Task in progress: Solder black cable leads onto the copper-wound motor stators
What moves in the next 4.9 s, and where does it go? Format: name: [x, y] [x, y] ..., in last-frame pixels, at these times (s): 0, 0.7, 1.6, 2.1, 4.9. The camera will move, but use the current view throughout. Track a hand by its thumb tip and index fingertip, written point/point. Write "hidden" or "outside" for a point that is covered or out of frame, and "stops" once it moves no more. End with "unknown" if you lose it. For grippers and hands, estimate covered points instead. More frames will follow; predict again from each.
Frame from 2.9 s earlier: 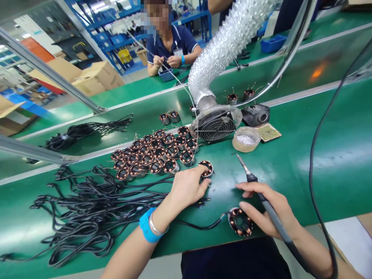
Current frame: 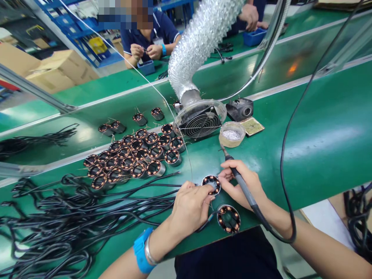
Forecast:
soldering iron: [242, 186] [242, 185] [236, 182] [237, 188] hidden
copper-wound motor stator: [211, 186] [210, 185] [211, 182] [220, 186] hidden
thin silver solder wire: [173, 112] [173, 110] [174, 97] [158, 105] [113, 125]
left hand: [210, 194]/[213, 190] [208, 193]/[215, 189] [199, 187]/[203, 173] [211, 175]/[203, 186] [111, 215]/[117, 213]
right hand: [222, 177]/[221, 166] [222, 178]/[220, 170] [223, 186]/[213, 172] [222, 195]/[219, 177] unknown

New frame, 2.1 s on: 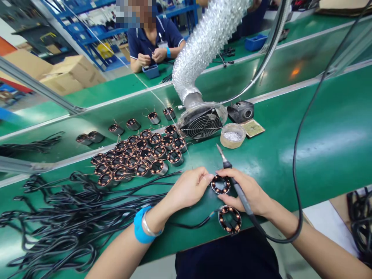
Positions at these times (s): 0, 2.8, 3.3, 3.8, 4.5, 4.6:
soldering iron: [237, 188] hidden hidden [246, 189] [241, 189] [250, 185]
black power cable: hidden hidden [152, 181] [144, 196] [160, 204] [163, 202]
thin silver solder wire: [163, 107] [121, 125] [138, 114] [160, 101] [165, 99] [156, 102]
left hand: [212, 174]/[204, 184] [116, 210]/[122, 209] [121, 188]/[123, 187] [135, 206]/[131, 212] [209, 177]/[215, 186] [210, 178]/[214, 189]

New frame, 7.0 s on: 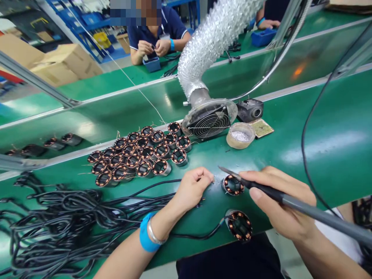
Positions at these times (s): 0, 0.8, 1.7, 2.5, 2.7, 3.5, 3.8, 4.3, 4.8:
soldering iron: [288, 201] [279, 196] [280, 209] [243, 192] [246, 197] [265, 199] [298, 203] [293, 207] [295, 219]
copper-wound motor stator: [233, 185] [233, 185] [233, 185] [224, 182] [224, 183] [234, 184] stops
black power cable: [167, 201] [168, 202] [168, 202] [167, 202] [167, 203] [173, 203] stops
thin silver solder wire: [151, 105] [153, 106] [153, 105] [151, 102] [150, 105] [143, 104] [143, 105] [145, 106] [147, 106]
right hand: [250, 185]/[241, 174] [245, 185]/[240, 181] [250, 195]/[242, 187] [223, 177]/[215, 176] [226, 180]/[219, 178] [239, 181]/[233, 169] [261, 191]/[253, 181] [258, 196]/[250, 189] [260, 201]/[249, 194]

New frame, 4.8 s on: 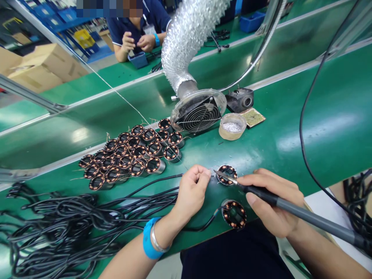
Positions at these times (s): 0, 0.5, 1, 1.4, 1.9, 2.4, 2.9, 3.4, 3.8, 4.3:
soldering iron: [282, 204] [286, 202] [282, 204] [286, 203] [287, 200] [254, 190] [280, 200] [278, 202] [286, 202] [285, 201]
right hand: [250, 190]/[238, 183] [254, 190]/[243, 183] [251, 190]/[239, 184] [254, 190]/[243, 183] [254, 184]/[248, 170] [229, 171]/[221, 167] [250, 190]/[240, 183] [247, 189]/[237, 183] [253, 189]/[244, 181] [252, 189]/[242, 181]

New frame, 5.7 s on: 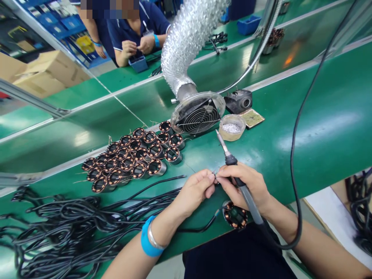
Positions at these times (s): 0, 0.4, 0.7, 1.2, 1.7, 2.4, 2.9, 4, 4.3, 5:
soldering iron: [245, 191] [245, 188] [246, 188] [286, 197] [244, 192] [292, 191] [290, 196] [294, 206] [300, 198] [241, 188]
black power cable: [166, 202] [168, 201] [170, 200] [172, 201] [173, 201] [173, 201] [173, 202] [173, 201] [173, 201] [167, 203]
right hand: [223, 177]/[218, 176] [224, 179]/[224, 171] [225, 176]/[223, 171] [249, 183]/[241, 168] [227, 171]/[221, 169] [257, 183]/[249, 176] [256, 188]/[247, 181] [260, 194]/[248, 189] [262, 183]/[254, 173] [224, 176]/[220, 174]

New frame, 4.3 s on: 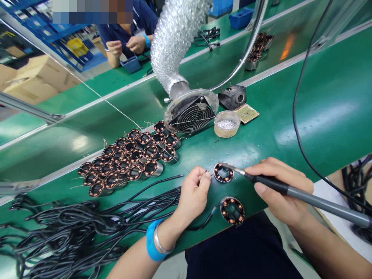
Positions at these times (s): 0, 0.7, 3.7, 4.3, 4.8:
soldering iron: [292, 191] [236, 184] hidden [120, 109] [138, 90]
copper-wound motor stator: [223, 173] [221, 172] hidden [112, 107] [145, 100]
copper-wound motor stator: [232, 211] [232, 211] hidden [108, 129] [144, 107]
black power cable: [170, 201] [163, 203] [104, 257] outside [87, 120]
black power cable: [194, 228] [194, 228] [102, 278] outside [79, 127]
thin silver solder wire: [117, 109] [117, 105] [26, 137] hidden hidden
left hand: [209, 171]/[206, 182] [209, 169]/[205, 178] outside/[80, 267] outside unknown
right hand: [255, 178]/[247, 169] [219, 173]/[215, 172] unknown

